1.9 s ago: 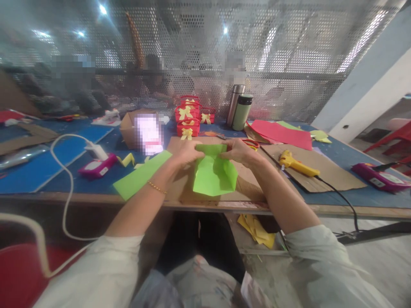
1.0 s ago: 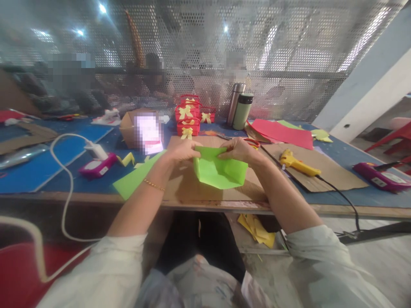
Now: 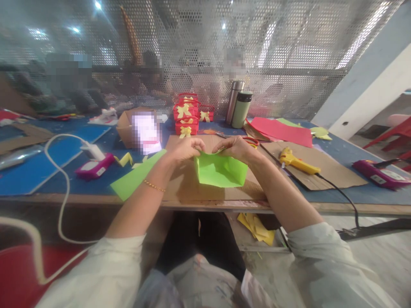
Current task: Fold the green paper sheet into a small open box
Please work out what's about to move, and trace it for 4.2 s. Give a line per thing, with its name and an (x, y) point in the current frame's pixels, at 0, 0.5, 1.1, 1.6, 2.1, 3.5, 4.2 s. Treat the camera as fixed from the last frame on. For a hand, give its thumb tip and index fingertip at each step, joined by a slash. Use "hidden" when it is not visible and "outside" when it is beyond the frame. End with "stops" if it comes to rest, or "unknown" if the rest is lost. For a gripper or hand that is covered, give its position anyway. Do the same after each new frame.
green folded paper sheet: (220, 170) (218, 173) (213, 176) (212, 179) (211, 178) (218, 187) (220, 187)
left hand: (198, 157)/(204, 153) (202, 157)/(210, 153) (210, 161)/(210, 154) (207, 162)/(211, 155) (208, 164)/(213, 157) (214, 165)/(219, 160) (213, 166)/(209, 169)
right hand: (216, 156)/(212, 153) (217, 156)/(213, 153) (215, 159)/(210, 155) (223, 166)/(216, 164) (225, 167)/(214, 166) (217, 168)/(221, 169) (217, 167)/(219, 168)

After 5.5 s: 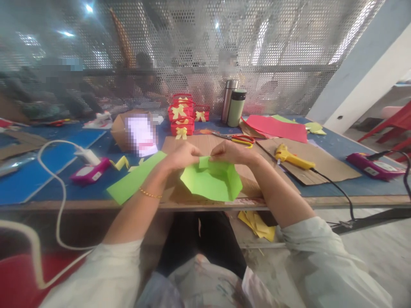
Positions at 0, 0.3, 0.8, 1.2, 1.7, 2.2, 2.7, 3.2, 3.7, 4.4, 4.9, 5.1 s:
green folded paper sheet: (211, 180) (213, 180) (209, 184) (214, 185) (207, 187) (207, 183) (210, 187) (211, 189) (207, 188) (206, 189) (207, 188) (203, 185)
left hand: (203, 164)/(205, 164) (203, 165)/(211, 158) (203, 166)/(195, 168) (207, 161)/(198, 166) (203, 170)/(201, 172) (200, 169)/(201, 171) (207, 173)/(199, 174) (209, 171)/(203, 174) (206, 171)/(196, 170) (208, 170)/(202, 173) (208, 172)/(199, 171) (207, 168)/(198, 168)
right hand: (210, 161)/(221, 162) (210, 161)/(218, 164) (208, 165)/(215, 169) (208, 166)/(215, 170) (208, 169)/(212, 172) (214, 171)/(219, 172) (215, 172)/(219, 173) (213, 174)/(225, 170) (212, 172)/(223, 172) (214, 169)/(223, 170) (214, 170)/(225, 171) (207, 162)/(222, 167)

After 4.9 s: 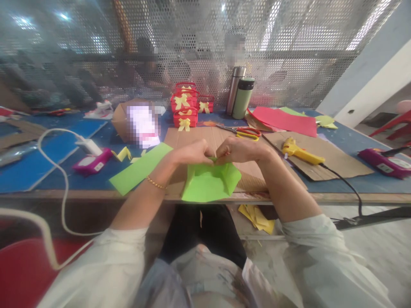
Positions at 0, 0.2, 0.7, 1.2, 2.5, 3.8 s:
green folded paper sheet: (209, 181) (206, 178) (198, 151) (199, 150) (199, 139) (206, 160)
left hand: (211, 165)/(202, 164) (210, 160)/(201, 161) (200, 129)/(200, 130) (199, 128)/(201, 129) (200, 126)/(197, 132) (211, 134)/(208, 140)
right hand: (217, 163)/(229, 164) (210, 155)/(225, 160) (216, 124)/(209, 139) (211, 131)/(210, 142) (206, 143)/(206, 149) (217, 135)/(205, 130)

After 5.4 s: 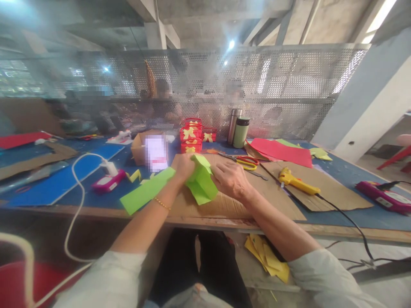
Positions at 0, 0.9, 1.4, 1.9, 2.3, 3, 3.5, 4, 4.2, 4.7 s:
green folded paper sheet: (202, 181) (200, 178) (200, 177) (196, 195) (205, 195) (212, 194) (218, 203) (221, 203) (218, 204) (225, 186)
left hand: (200, 161)/(202, 163) (196, 158)/(196, 163) (196, 158)/(197, 162) (214, 173)/(210, 178) (216, 178)/(209, 179) (205, 177)/(200, 181) (213, 183)/(209, 185) (209, 181)/(200, 182) (210, 181)/(202, 183) (212, 151)/(211, 160)
right hand: (213, 171)/(215, 177) (213, 173)/(214, 179) (211, 174)/(214, 180) (228, 154)/(223, 165) (217, 172)/(219, 176) (225, 177)/(224, 182) (217, 185)/(223, 189) (218, 186)/(228, 187) (215, 185)/(223, 188) (219, 162)/(224, 170)

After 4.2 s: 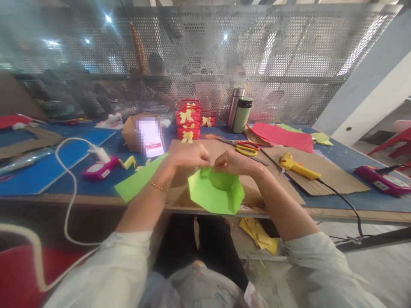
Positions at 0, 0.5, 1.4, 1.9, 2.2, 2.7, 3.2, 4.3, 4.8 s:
green folded paper sheet: (216, 190) (224, 172) (222, 165) (223, 164) (225, 163) (223, 168) (224, 171) stops
left hand: (208, 168)/(200, 169) (210, 135)/(209, 145) (218, 144)/(217, 144) (219, 145)/(217, 144) (218, 142)/(215, 143) (221, 141)/(217, 143) (217, 141)/(214, 144) (214, 148)/(210, 149) (215, 147)/(213, 147)
right hand: (214, 171)/(222, 174) (219, 147)/(223, 156) (225, 145)/(215, 141) (222, 143)/(215, 147) (223, 140)/(223, 151) (219, 142)/(224, 154) (217, 147)/(223, 156) (222, 144)/(228, 154) (220, 145)/(227, 155)

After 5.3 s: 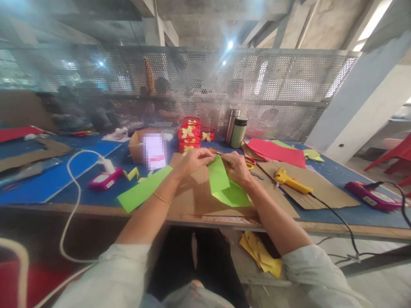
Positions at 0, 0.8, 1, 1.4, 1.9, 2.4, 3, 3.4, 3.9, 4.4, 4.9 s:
green folded paper sheet: (225, 183) (224, 192) (223, 193) (221, 192) (214, 196) (210, 194) (212, 195) (213, 197) (212, 196) (213, 200) (215, 199)
left hand: (215, 160)/(213, 162) (211, 167)/(213, 166) (206, 170)/(211, 169) (203, 170)/(205, 173) (210, 175)/(207, 180) (208, 176)/(206, 179) (209, 177)/(203, 179) (206, 180)/(200, 176) (205, 181)/(200, 179) (211, 182)/(201, 181) (211, 181)/(208, 184)
right hand: (218, 160)/(225, 169) (214, 168)/(217, 176) (214, 170)/(215, 176) (215, 172)/(218, 177) (214, 174)/(219, 180) (220, 176)/(225, 182) (219, 177)/(225, 182) (220, 179)/(223, 183) (222, 180)/(226, 185) stops

